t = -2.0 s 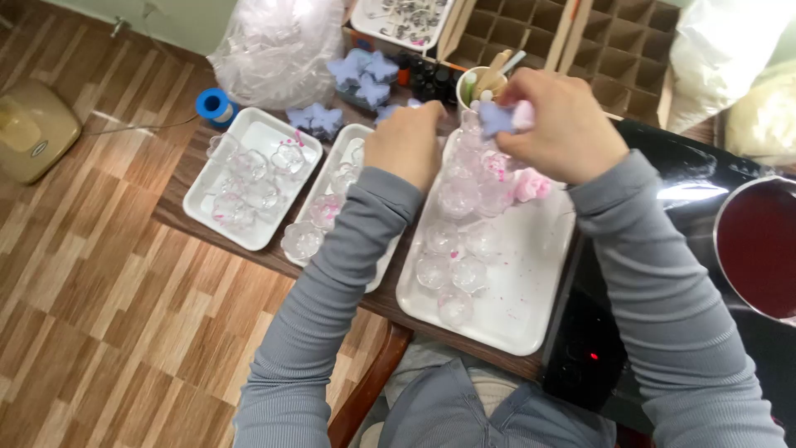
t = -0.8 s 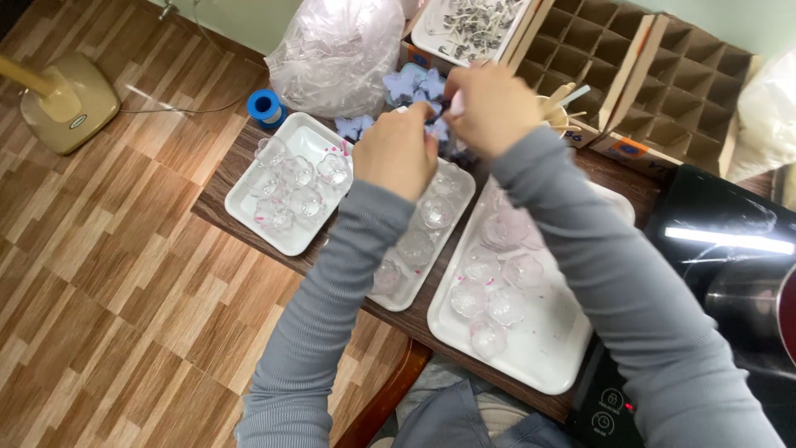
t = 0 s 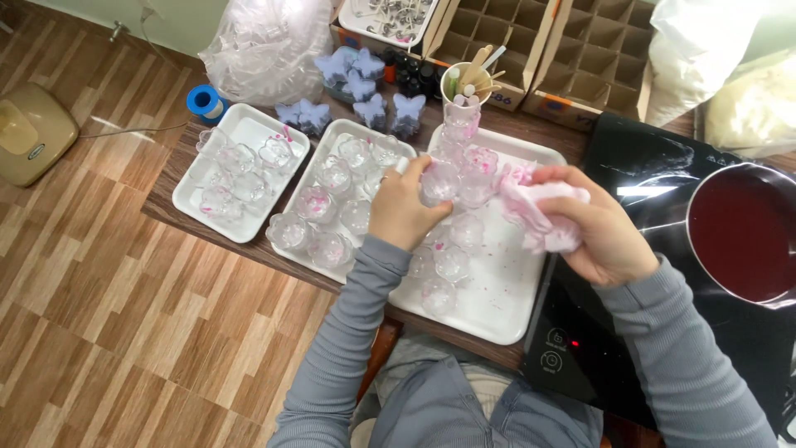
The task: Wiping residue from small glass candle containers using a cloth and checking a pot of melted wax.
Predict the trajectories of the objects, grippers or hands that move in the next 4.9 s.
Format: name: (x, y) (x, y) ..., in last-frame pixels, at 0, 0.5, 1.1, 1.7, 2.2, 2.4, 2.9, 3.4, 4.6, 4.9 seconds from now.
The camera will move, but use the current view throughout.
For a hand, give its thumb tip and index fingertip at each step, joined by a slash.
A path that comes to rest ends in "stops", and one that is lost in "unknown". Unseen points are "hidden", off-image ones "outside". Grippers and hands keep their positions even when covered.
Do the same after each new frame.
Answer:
pink-stained white cloth: (545, 214) (576, 245) (541, 302) (550, 311) (564, 299) (556, 289) (572, 289) (564, 289) (579, 262) (562, 263)
small glass candle container: (439, 184) (504, 267) (517, 300) (516, 302) (528, 299) (527, 284) (546, 287) (539, 287) (562, 302) (527, 271)
left hand: (449, 204)/(428, 159) (507, 292)/(494, 226) (512, 291)/(522, 264) (511, 297)/(517, 266) (536, 307)/(532, 266) (532, 311)/(523, 253) (551, 314)/(539, 255) (535, 313)/(531, 282) (554, 330)/(540, 276) (543, 305)/(504, 241)
right hand: (543, 201)/(534, 181) (599, 237)/(586, 224) (534, 323)/(544, 289) (549, 311)/(558, 290) (604, 288)/(573, 276) (566, 297)/(554, 275) (584, 276)/(562, 274) (547, 295)/(560, 283) (621, 269)/(561, 230) (570, 294)/(545, 244)

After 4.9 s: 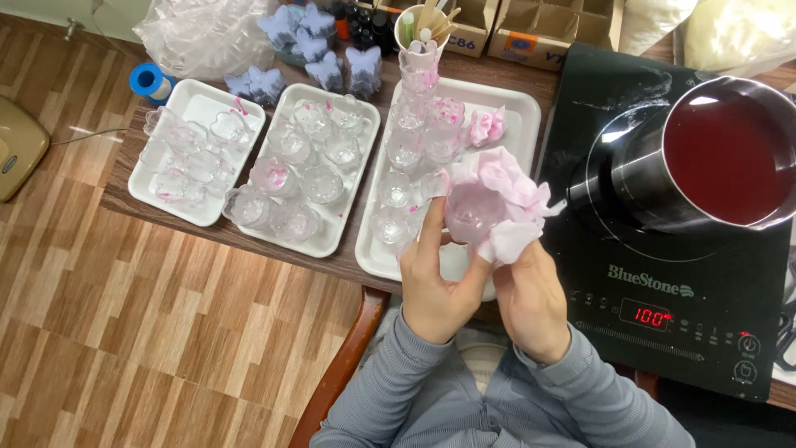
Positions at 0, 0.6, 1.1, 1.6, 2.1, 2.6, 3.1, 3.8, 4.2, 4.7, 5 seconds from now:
pink-stained white cloth: (507, 199) (520, 201) (528, 206) (528, 211) (520, 206) (523, 217) (520, 225) (581, 214) (596, 210) (593, 212) (587, 208)
small glass candle container: (473, 213) (501, 235) (497, 217) (496, 220) (490, 227) (490, 241) (482, 240) (490, 255) (480, 187) (488, 173) (492, 165)
left hand: (492, 245)/(446, 184) (494, 255)/(472, 207) (492, 251)/(471, 201) (484, 254)/(472, 208) (484, 251)/(467, 203) (469, 249)/(476, 212) (460, 244)/(468, 208) (502, 289)/(463, 210) (479, 208)/(473, 143) (499, 166)/(502, 154) (460, 152)/(473, 111)
right hand: (516, 229)/(492, 183) (539, 218)/(505, 180) (519, 239)/(512, 193) (508, 245)/(517, 193) (504, 246)/(513, 199) (482, 266)/(504, 214) (485, 269)/(501, 221) (610, 201)/(581, 187) (613, 199)/(598, 171) (609, 201)/(596, 171) (602, 199)/(589, 163)

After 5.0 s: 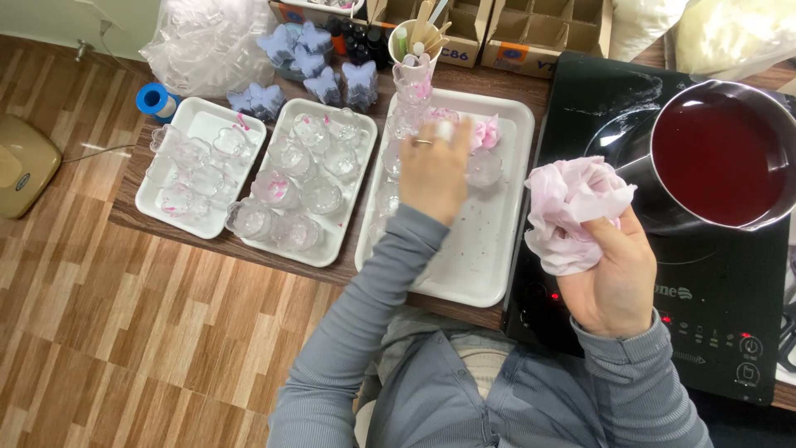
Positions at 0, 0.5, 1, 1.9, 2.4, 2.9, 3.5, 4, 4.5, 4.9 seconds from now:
pink-stained white cloth: (576, 212) (563, 213) (553, 201) (519, 225) (510, 232) (505, 232) (505, 232) (508, 229) (515, 221) (517, 225)
small glass candle container: (437, 149) (444, 149) (461, 210) (465, 223) (466, 227) (465, 227) (466, 228) (462, 225) (470, 231) (469, 233)
left hand: (454, 159)/(464, 118) (451, 170)/(438, 130) (460, 220)/(473, 163) (459, 225)/(471, 192) (467, 223)/(477, 207) (457, 224)/(472, 203) (459, 224)/(477, 208) (453, 215)/(476, 202) (459, 231)/(474, 202) (453, 227)/(480, 208)
right hand: (590, 203)/(577, 167) (574, 208)/(565, 173) (562, 222)/(554, 171) (498, 256)/(496, 217) (490, 255)/(494, 219) (489, 250)/(491, 220) (490, 248)/(493, 224) (493, 245)/(493, 212) (503, 229)/(502, 207) (507, 235)/(506, 216)

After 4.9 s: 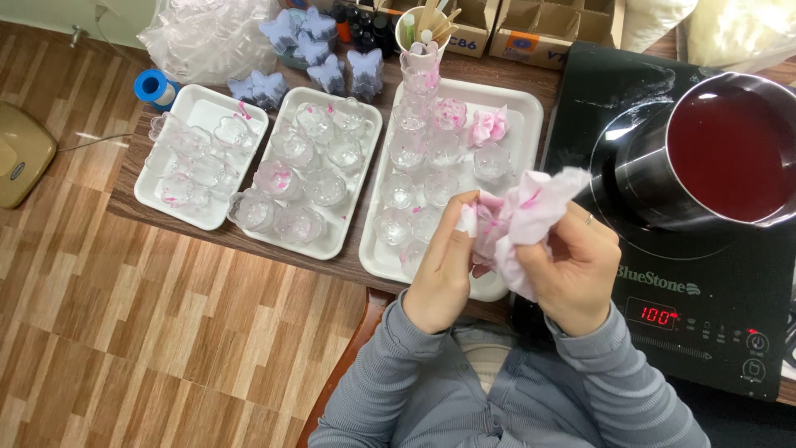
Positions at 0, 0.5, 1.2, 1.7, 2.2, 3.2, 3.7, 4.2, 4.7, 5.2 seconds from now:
pink-stained white cloth: (530, 218) (513, 212) (521, 219) (521, 219) (521, 214) (567, 213) (512, 229) (498, 229) (522, 214) (530, 214)
small glass candle container: (486, 227) (487, 221) (486, 222) (484, 223) (483, 219) (465, 212) (445, 211) (432, 215) (489, 226) (488, 230)
left hand: (464, 219)/(491, 201) (478, 224)/(491, 193) (481, 224)/(483, 199) (486, 229)/(484, 198) (487, 224)/(480, 192) (446, 211)/(459, 188) (425, 213)/(433, 187) (414, 217)/(419, 190) (490, 249)/(474, 197) (483, 242)/(474, 200)
right hand: (520, 228)/(519, 208) (496, 236)/(504, 200) (520, 228)/(513, 214) (514, 231)/(510, 213) (516, 238)/(511, 203) (567, 196)/(532, 173) (546, 200)/(506, 182) (526, 199)/(490, 175) (489, 243)/(504, 181) (517, 226)/(509, 173)

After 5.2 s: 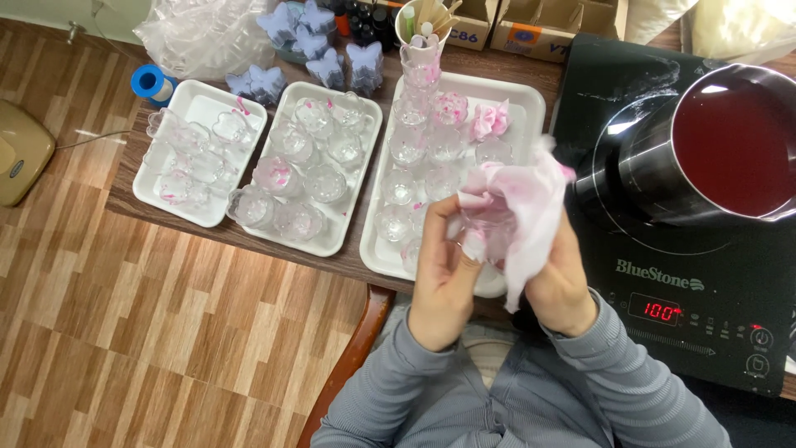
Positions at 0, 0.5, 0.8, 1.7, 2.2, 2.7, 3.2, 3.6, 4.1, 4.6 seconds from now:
small glass candle container: (488, 228) (510, 236) (490, 232) (477, 223) (482, 227) (482, 222) stops
left hand: (483, 240)/(473, 198) (491, 245)/(495, 209) (461, 235)/(461, 200) (457, 222)/(465, 185) (463, 229)/(472, 190) (457, 215)/(466, 201) (460, 213)/(489, 186) (466, 219)/(472, 184) (462, 222)/(469, 181) (470, 226)/(478, 180)
right hand: (517, 224)/(509, 170) (530, 220)/(519, 189) (519, 235)/(522, 184) (491, 247)/(515, 188) (502, 246)/(506, 190) (503, 236)/(512, 187) (496, 237)/(509, 188) (520, 228)/(525, 186) (528, 226)/(528, 185) (517, 225)/(524, 182)

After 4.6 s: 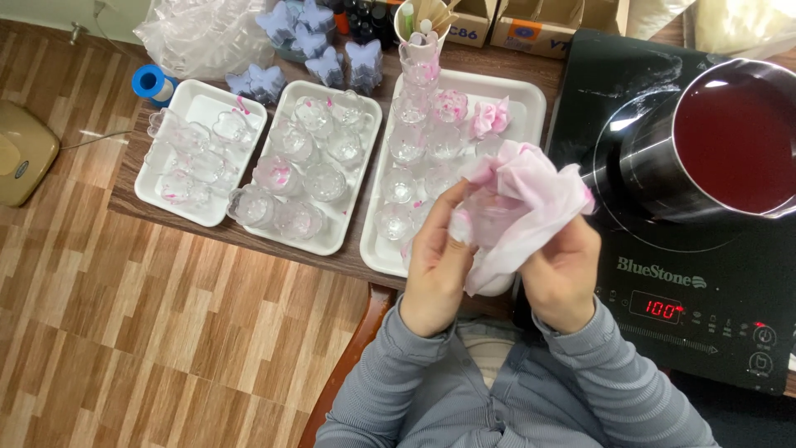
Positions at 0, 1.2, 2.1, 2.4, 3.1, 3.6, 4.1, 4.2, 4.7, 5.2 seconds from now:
pink-stained white cloth: (532, 205) (539, 198) (529, 205) (530, 209) (532, 204) (540, 207) (535, 198) (527, 194) (533, 178) (519, 178)
left hand: (469, 224)/(476, 177) (451, 217)/(460, 163) (459, 209)/(477, 168) (449, 207)/(477, 178) (453, 200)/(498, 180) (476, 213)/(494, 187) (485, 241)/(474, 181) (491, 240)/(484, 182) (488, 226)/(480, 186) (484, 216)/(465, 161)
right hand: (516, 222)/(523, 179) (517, 229)/(523, 189) (502, 229)/(513, 190) (508, 226)/(514, 195) (496, 234)/(508, 193) (512, 225)/(519, 196) (522, 212)/(520, 182) (517, 210)/(515, 185) (513, 208)/(505, 185) (508, 200)/(497, 182)

